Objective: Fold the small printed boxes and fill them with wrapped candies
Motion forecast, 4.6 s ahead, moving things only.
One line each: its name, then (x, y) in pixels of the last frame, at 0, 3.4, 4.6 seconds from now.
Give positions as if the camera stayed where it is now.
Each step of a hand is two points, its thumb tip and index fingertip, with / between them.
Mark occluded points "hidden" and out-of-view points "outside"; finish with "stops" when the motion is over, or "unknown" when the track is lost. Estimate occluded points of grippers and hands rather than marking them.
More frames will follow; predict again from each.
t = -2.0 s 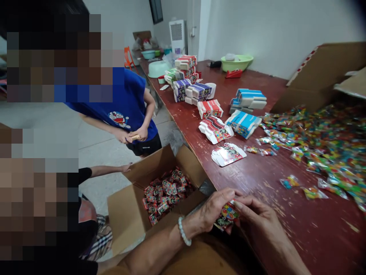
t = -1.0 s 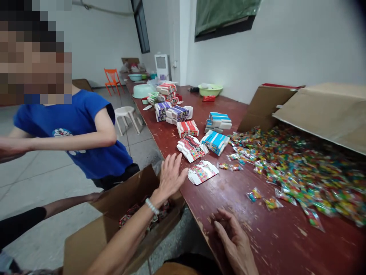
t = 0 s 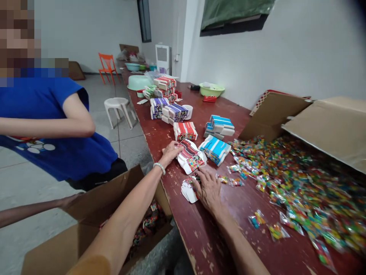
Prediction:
small colorful printed box: (193, 188) (219, 214) (214, 274)
stack of flat red and white boxes: (190, 156) (198, 172) (198, 172)
left hand: (183, 147)/(179, 145) (215, 225)/(211, 204) outside
right hand: (194, 178)/(196, 171) outside (239, 257)/(240, 223)

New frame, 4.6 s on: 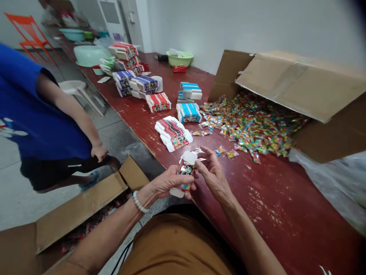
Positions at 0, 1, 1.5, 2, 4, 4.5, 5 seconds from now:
small colorful printed box: (185, 175) (192, 178) (189, 178) (191, 187) (195, 195) (170, 218) (184, 190)
yellow wrapped candy: (232, 154) (232, 154) (232, 154) (232, 154) hidden (223, 162) (186, 179)
left hand: (196, 179)/(196, 179) (194, 181)/(189, 161) (188, 174)/(189, 164) (194, 173)/(195, 165) (201, 182)/(202, 178) (172, 224)/(173, 216) (194, 198)/(193, 182)
right hand: (197, 160)/(200, 147) (193, 167)/(197, 156) (192, 167)/(194, 161) (200, 169)/(198, 167) (220, 156)/(216, 153) (225, 155)/(226, 158) (192, 176)/(193, 179)

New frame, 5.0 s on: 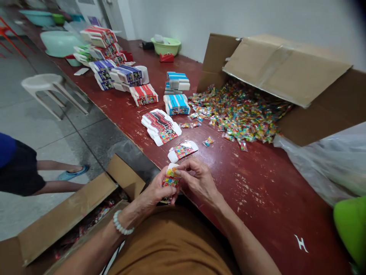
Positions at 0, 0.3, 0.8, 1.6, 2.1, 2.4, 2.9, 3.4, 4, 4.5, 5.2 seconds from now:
small colorful printed box: (170, 183) (171, 182) (171, 189) (167, 190) (153, 181) hidden hidden hidden hidden hidden hidden
small colorful printed box: (183, 150) (183, 150) (183, 150) (183, 150) (183, 150) (183, 150) (183, 150) (183, 150) (183, 149) (186, 148) (177, 171)
left hand: (179, 190)/(180, 174) (177, 192)/(178, 176) (175, 173)/(178, 169) (171, 169)/(183, 168) (150, 169)/(158, 166) (114, 195)/(105, 192) (127, 200)/(125, 196) unknown

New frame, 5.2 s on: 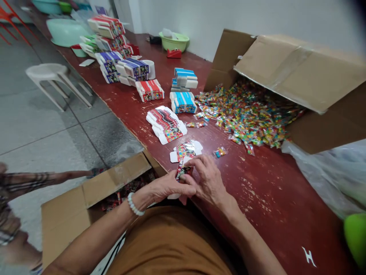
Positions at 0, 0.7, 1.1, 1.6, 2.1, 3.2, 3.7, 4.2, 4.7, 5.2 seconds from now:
small colorful printed box: (184, 173) (181, 174) (187, 171) (186, 177) (183, 174) (180, 167) (179, 210) (173, 181) (174, 178) (172, 177)
blue and orange wrapped candy: (220, 152) (220, 152) (220, 152) (220, 152) (220, 152) (220, 152) (220, 149) (199, 162) hidden hidden
left hand: (197, 193)/(192, 192) (198, 180)/(194, 180) (190, 171)/(178, 153) (192, 167)/(186, 159) (187, 157)/(193, 172) (184, 154)/(189, 168) (179, 212)/(181, 198) (178, 187)/(181, 174) (177, 161)/(183, 165) (175, 154)/(181, 158)
right hand: (188, 171)/(189, 167) (191, 165)/(189, 168) (193, 161)/(195, 151) (193, 164)/(193, 161) (190, 159)/(189, 161) (186, 160)/(183, 155) (214, 152)/(211, 148) (202, 154)/(203, 154) (188, 158)/(185, 155) (179, 167)/(175, 168)

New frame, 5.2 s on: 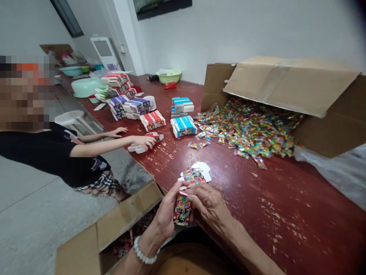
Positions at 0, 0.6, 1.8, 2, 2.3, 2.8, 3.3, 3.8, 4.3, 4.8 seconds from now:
small colorful printed box: (194, 176) (194, 176) (196, 175) (198, 188) (194, 197) (191, 186) (191, 200) (201, 208) (206, 193) (206, 206)
left hand: (182, 181)/(189, 184) (185, 186)/(189, 181) (197, 183)/(189, 171) (201, 190)/(197, 182) (203, 205)/(208, 201) (201, 193)/(201, 186) (203, 221)/(203, 216) (213, 232)/(206, 229) (212, 199)/(203, 189) (209, 200)/(197, 188)
right hand: (188, 195)/(184, 198) (185, 197)/(182, 198) (207, 172)/(206, 169) (206, 173)/(204, 174) (197, 181)/(196, 167) (195, 181)/(195, 170) (205, 197)/(199, 193) (207, 210)/(197, 190) (211, 187)/(212, 196) (210, 192)/(207, 186)

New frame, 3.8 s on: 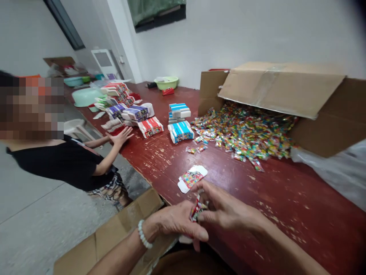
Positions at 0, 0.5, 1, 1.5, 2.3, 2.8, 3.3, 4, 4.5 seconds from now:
small colorful printed box: (196, 214) (203, 199) (203, 211) (201, 210) (199, 206) (200, 246) (175, 235) (184, 211) (181, 208)
red and green wrapped candy: (257, 165) (257, 165) (257, 165) (257, 165) (257, 165) (254, 161) (242, 170) hidden hidden
left hand: (208, 238)/(202, 235) (208, 204)/(199, 194) (204, 206)/(194, 193) (204, 197)/(196, 190) (197, 186)/(207, 197) (200, 238)/(201, 232) (177, 246)/(177, 233) (189, 195)/(194, 194) (183, 192)/(185, 189)
right hand: (202, 216)/(192, 196) (207, 192)/(209, 201) (206, 197)/(203, 191) (201, 193)/(202, 190) (203, 190)/(203, 192) (250, 161)/(250, 161) (243, 170)/(243, 171) (189, 192)/(189, 202) unknown

